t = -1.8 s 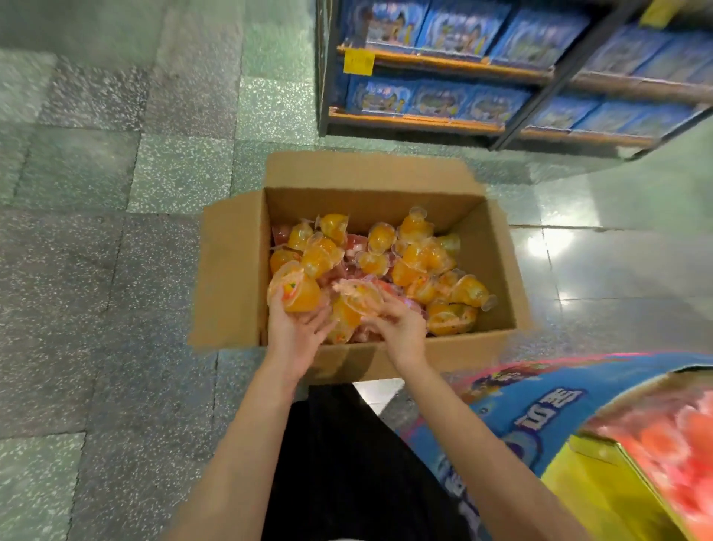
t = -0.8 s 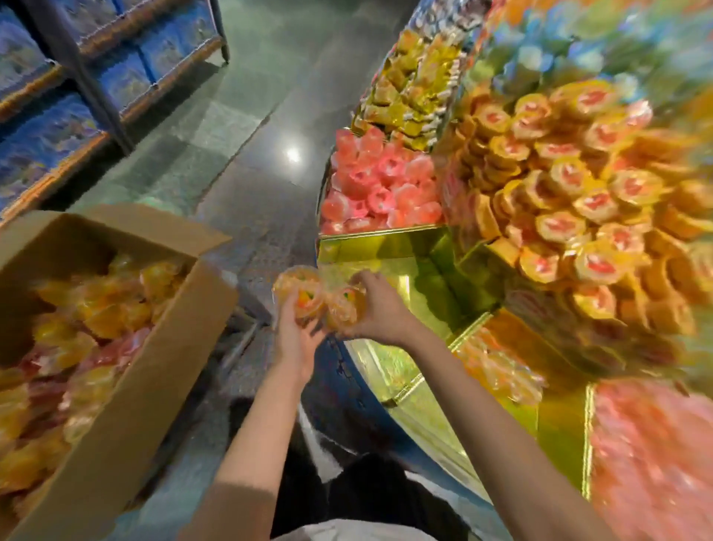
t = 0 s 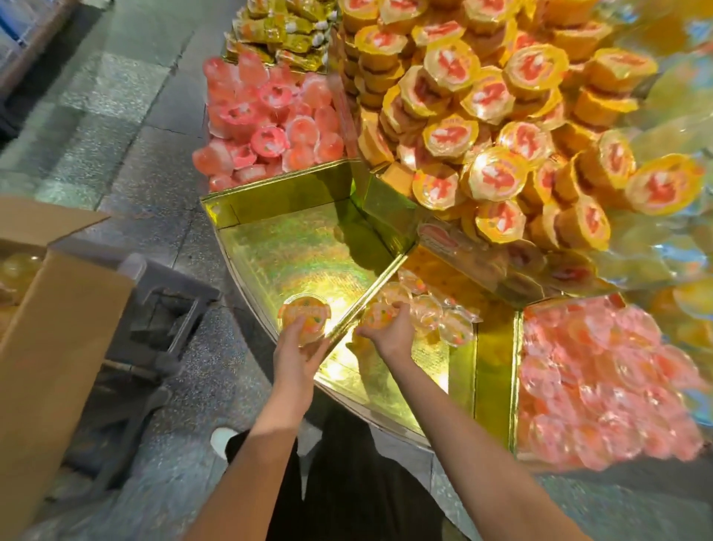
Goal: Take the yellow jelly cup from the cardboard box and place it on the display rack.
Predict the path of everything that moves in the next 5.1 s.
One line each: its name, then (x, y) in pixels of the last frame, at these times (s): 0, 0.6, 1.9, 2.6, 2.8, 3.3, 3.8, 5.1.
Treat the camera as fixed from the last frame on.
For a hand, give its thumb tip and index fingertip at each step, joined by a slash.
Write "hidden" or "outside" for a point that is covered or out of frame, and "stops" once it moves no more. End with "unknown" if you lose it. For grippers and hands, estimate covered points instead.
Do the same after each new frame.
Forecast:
yellow jelly cup: (304, 317) (304, 332) (404, 336) stops
left hand: (305, 318)/(305, 314) (309, 336)/(299, 328) (354, 377)/(325, 331) (258, 370)/(268, 350) (158, 382)/(168, 358) outside outside outside
right hand: (353, 328)/(390, 309) (352, 339)/(380, 311) (402, 333)/(406, 350) (326, 300)/(315, 310) (212, 306)/(208, 320) outside outside outside

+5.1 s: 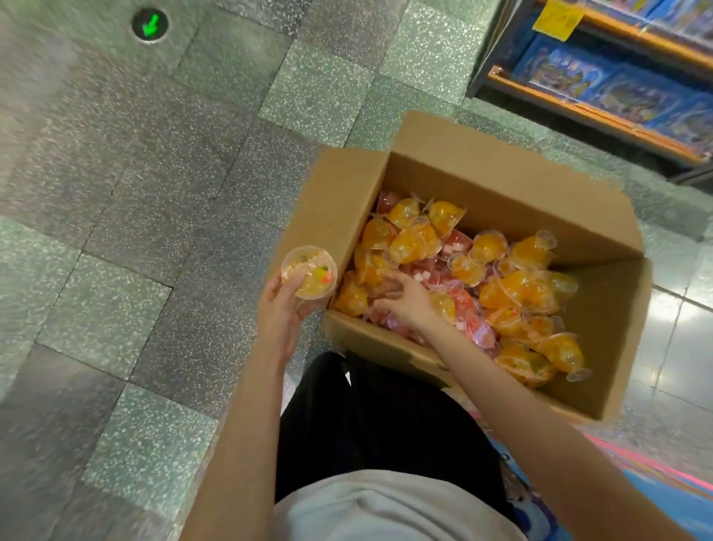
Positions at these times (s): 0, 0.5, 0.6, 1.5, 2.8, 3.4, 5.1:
yellow jelly cup: (309, 272) (296, 285) (297, 286) (475, 303) outside outside outside
yellow jelly cup: (352, 297) (349, 291) (350, 294) (496, 393) outside outside outside
left hand: (304, 273)/(304, 263) (289, 287)/(285, 276) (289, 288)/(285, 278) (476, 312)/(485, 312) outside outside outside
right hand: (371, 304)/(383, 276) (342, 306)/(362, 288) (340, 309)/(362, 290) (451, 413)/(503, 390) outside outside outside

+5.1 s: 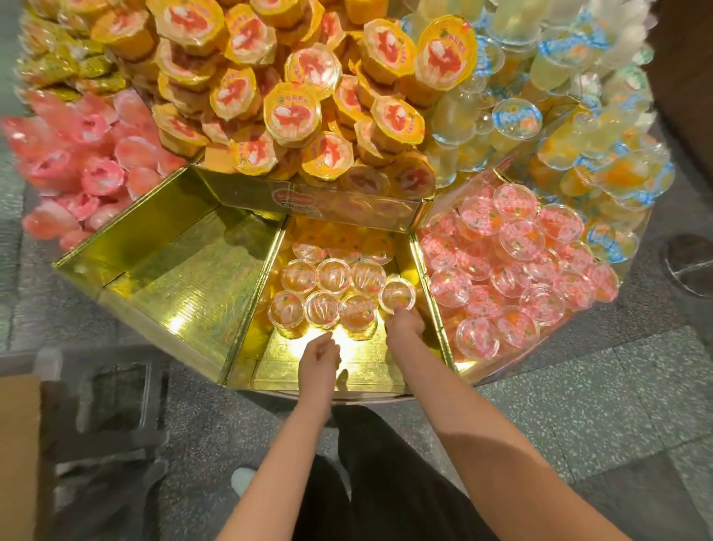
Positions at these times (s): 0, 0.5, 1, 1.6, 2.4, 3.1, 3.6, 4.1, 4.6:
left hand: (333, 345)/(332, 333) (319, 350)/(319, 338) (327, 356)/(325, 344) (349, 349)/(363, 313) (305, 358)/(310, 338) outside outside outside outside
right hand: (397, 308)/(398, 308) (401, 323)/(408, 323) (385, 323)/(384, 322) (398, 330)/(395, 298) (348, 308)/(347, 302) outside outside outside outside

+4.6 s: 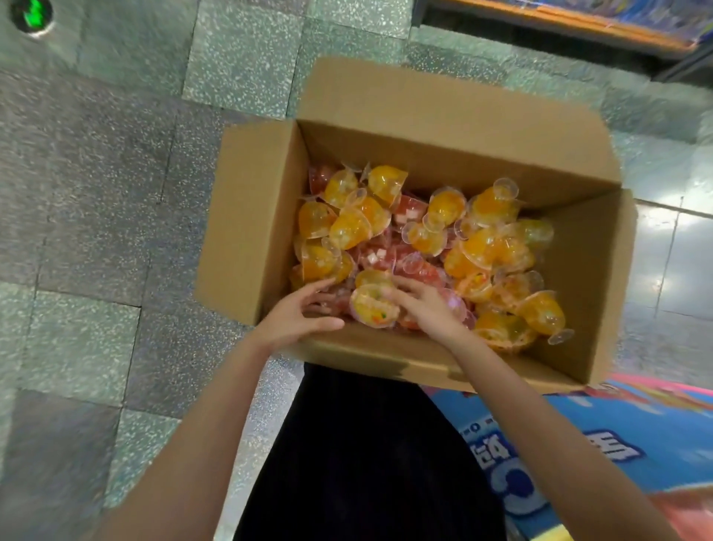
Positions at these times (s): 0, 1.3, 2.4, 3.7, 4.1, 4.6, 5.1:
yellow jelly cup: (375, 305) (367, 318) outside outside outside stops
yellow jelly cup: (371, 281) (420, 319) outside outside outside outside hidden
left hand: (346, 325)/(339, 279) (369, 311)/(363, 298) outside outside outside outside outside
right hand: (382, 287)/(388, 276) (402, 339)/(434, 297) outside outside outside outside outside

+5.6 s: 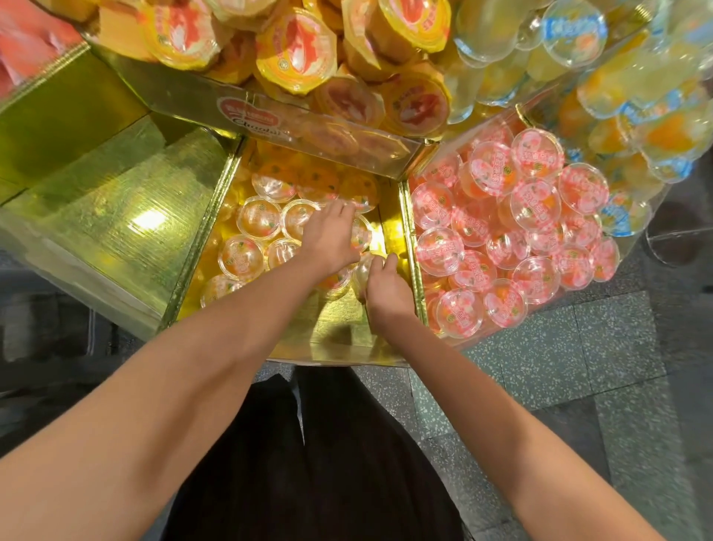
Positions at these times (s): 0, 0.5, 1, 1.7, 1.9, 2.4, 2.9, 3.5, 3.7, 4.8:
yellow jelly cup: (365, 277) (369, 263) (370, 263) hidden hidden hidden hidden hidden hidden hidden
left hand: (362, 247)/(351, 204) (331, 243)/(342, 214) (343, 264)/(347, 230) (71, 290)/(96, 272) outside outside outside outside outside outside
right hand: (385, 303)/(382, 264) (384, 280)/(379, 250) (382, 276)/(377, 251) (136, 238)/(150, 227) outside outside outside outside outside outside

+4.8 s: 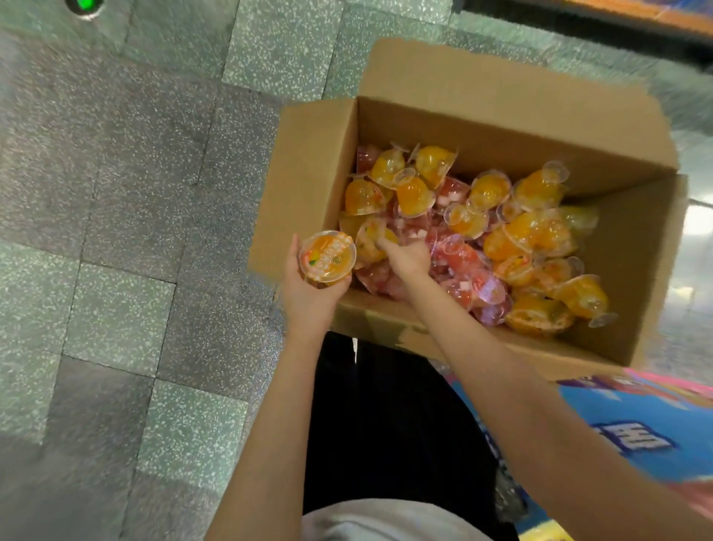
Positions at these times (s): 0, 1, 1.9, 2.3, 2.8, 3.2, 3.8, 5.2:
yellow jelly cup: (328, 257) outside outside outside outside outside outside hidden
yellow jelly cup: (373, 239) outside outside outside outside outside outside hidden
left hand: (355, 280)/(298, 236) outside outside outside outside outside outside (398, 411)/(416, 392)
right hand: (375, 238)/(401, 243) outside outside outside outside outside outside (462, 492)/(480, 461)

